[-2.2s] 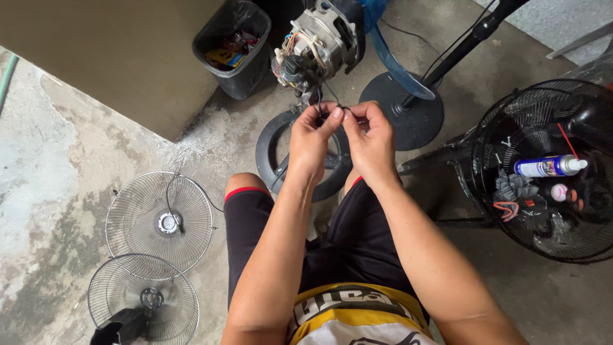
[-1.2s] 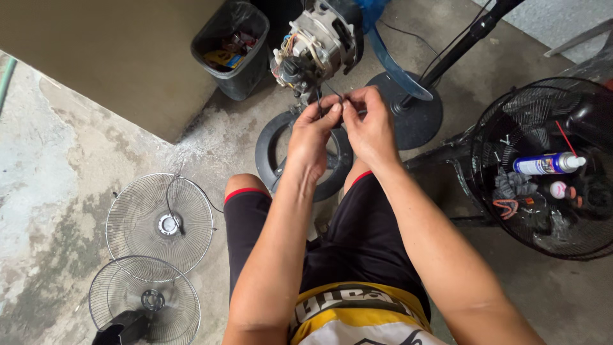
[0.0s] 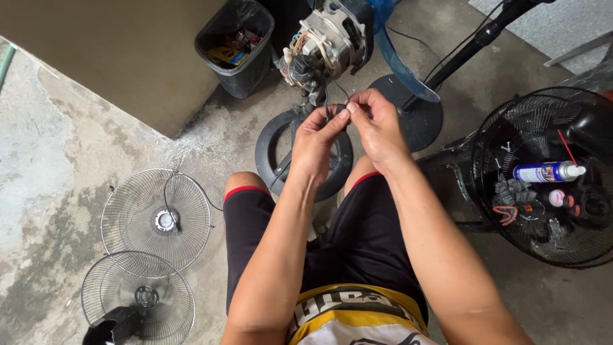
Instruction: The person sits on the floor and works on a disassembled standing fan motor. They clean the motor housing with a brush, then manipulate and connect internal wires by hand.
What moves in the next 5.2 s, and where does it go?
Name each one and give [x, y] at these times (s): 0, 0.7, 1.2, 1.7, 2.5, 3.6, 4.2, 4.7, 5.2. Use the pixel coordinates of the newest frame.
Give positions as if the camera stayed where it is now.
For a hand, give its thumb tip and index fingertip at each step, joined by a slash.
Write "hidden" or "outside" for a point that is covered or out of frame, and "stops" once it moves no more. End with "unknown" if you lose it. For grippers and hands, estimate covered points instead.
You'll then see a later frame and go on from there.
small black capacitor with wires: [343, 112] [346, 114] [331, 110] [338, 99] [340, 109] [341, 120] [343, 113] [343, 115] [348, 117]
left hand: [342, 114]/[343, 109] [340, 113]/[343, 108] [327, 115]/[339, 104] [344, 104]/[345, 95] [345, 106]/[344, 100] [339, 106]/[333, 97] [339, 106]/[340, 104] [344, 111]/[343, 107] [348, 116]/[347, 109]
right hand: [349, 105]/[348, 103] [354, 101]/[355, 98] [338, 107]/[343, 98] [348, 102]/[352, 99] [351, 108]/[355, 108] [349, 101]/[353, 76] [353, 94]/[352, 93] [348, 102]/[347, 101] [354, 99]/[352, 101]

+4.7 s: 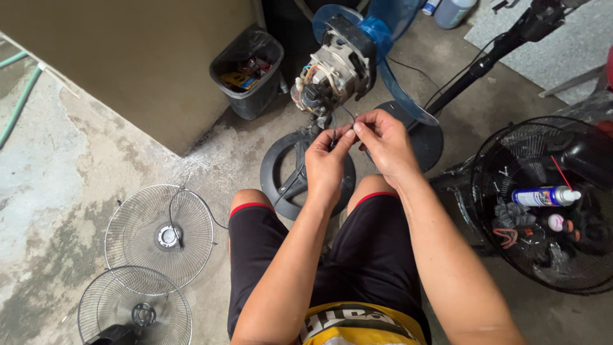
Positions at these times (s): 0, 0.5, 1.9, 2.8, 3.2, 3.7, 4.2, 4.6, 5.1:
small black capacitor with wires: [351, 137] [355, 139] [345, 130] [334, 137] [332, 137] [338, 138] [349, 133] stops
left hand: [352, 133]/[351, 129] [355, 138]/[354, 132] [355, 125]/[359, 130] [341, 134]/[338, 149] [342, 140]/[335, 144] [346, 139]/[347, 140] [377, 126]/[371, 132] [374, 130]/[371, 136] [372, 132]/[370, 140]
right hand: [356, 125]/[355, 124] [362, 122]/[359, 125] [375, 170]/[369, 166] [354, 172]/[347, 172] [351, 170]/[344, 171] [350, 174]/[344, 174] [352, 171]/[350, 165] [332, 183]/[330, 177] [333, 172]/[328, 168]

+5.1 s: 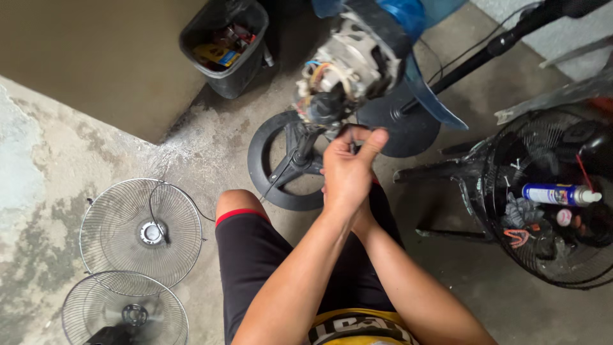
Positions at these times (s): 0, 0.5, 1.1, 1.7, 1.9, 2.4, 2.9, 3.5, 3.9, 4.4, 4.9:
standing fan with blue blades: [350, 72] [359, 83] [364, 96] [341, 87] stops
left hand: [382, 138]/[378, 146] [361, 142]/[363, 146] [343, 152]/[278, 120] [251, 213]/[270, 222] [247, 216]/[274, 224] [252, 244]/[263, 198] [246, 184]/[226, 156] [248, 158]/[215, 132] [245, 161]/[205, 138] [243, 178]/[210, 152] [156, 265]/[153, 263]
right hand: [333, 175]/[327, 170] [340, 175]/[334, 175] [405, 122]/[412, 111] [352, 182]/[350, 211] [284, 234]/[263, 216] [310, 154]/[296, 139] [343, 161]/[311, 191] [321, 149]/[289, 172] [311, 128]/[310, 149] [305, 155]/[282, 162] [297, 203]/[294, 208]

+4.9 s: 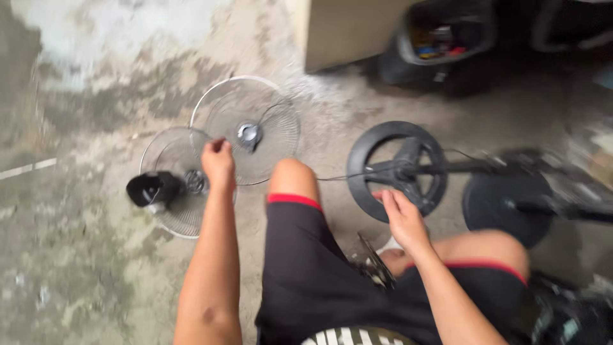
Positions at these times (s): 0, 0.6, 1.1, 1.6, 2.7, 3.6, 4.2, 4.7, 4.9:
white scrub brush: [156, 208] [156, 208] [156, 208] [179, 191] outside outside outside [600, 171] [518, 197]
left hand: [227, 143]/[224, 140] [247, 191]/[235, 183] [194, 228]/[187, 224] [206, 216]/[210, 220] [400, 193]/[401, 186] [400, 185]/[401, 178] [388, 177]/[392, 172] [399, 188]/[402, 184] [396, 184]/[400, 179]
right hand: [383, 193]/[372, 194] [337, 255]/[337, 256] [355, 251]/[354, 250] [368, 230]/[365, 227] [568, 189]/[595, 182] outside outside [525, 187]/[529, 182] [469, 185]/[478, 184]

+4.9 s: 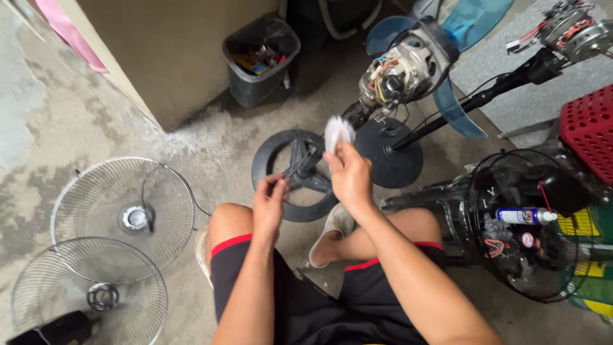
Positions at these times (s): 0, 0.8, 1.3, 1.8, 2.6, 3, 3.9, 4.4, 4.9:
standing fan with blue blades: [402, 75] [402, 75] [402, 75] [421, 70] [422, 51] [419, 47] [428, 44] stops
white scrub brush: [338, 137] [339, 128] [328, 135] [329, 132] [376, 63] [359, 44] [364, 62] [387, 53] [371, 32]
left hand: [282, 180]/[283, 174] [332, 144]/[323, 126] [319, 136]/[320, 138] [319, 133]/[321, 134] [379, 69]/[369, 61] [363, 72]/[353, 56] [361, 84]/[354, 78] [385, 63]/[378, 59] [370, 46]/[361, 33]
right hand: [327, 148]/[332, 143] [332, 151]/[335, 135] [544, 67]/[526, 62] [496, 34]/[527, 15] [476, 15]/[476, 24] [478, 10]/[477, 18] [492, 3]/[489, 13] [483, 4]/[481, 12] [486, 5]/[485, 16]

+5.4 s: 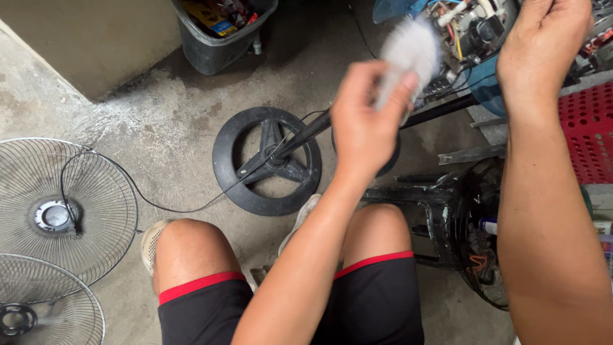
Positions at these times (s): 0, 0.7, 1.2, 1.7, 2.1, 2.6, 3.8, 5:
standing fan with blue blades: [460, 34] hidden hidden [402, 53] [377, 48] [377, 48] outside [349, 20]
white scrub brush: [409, 58] [329, 98] [317, 113] [289, 133] [351, 154] [343, 127] [337, 160] [290, 191]
left hand: [396, 85]/[381, 80] [331, 104]/[319, 107] [318, 105]/[309, 103] [291, 126]/[277, 127] [347, 173]/[339, 164] [301, 160]/[283, 135] [265, 52]/[269, 41] [267, 141]/[247, 121]

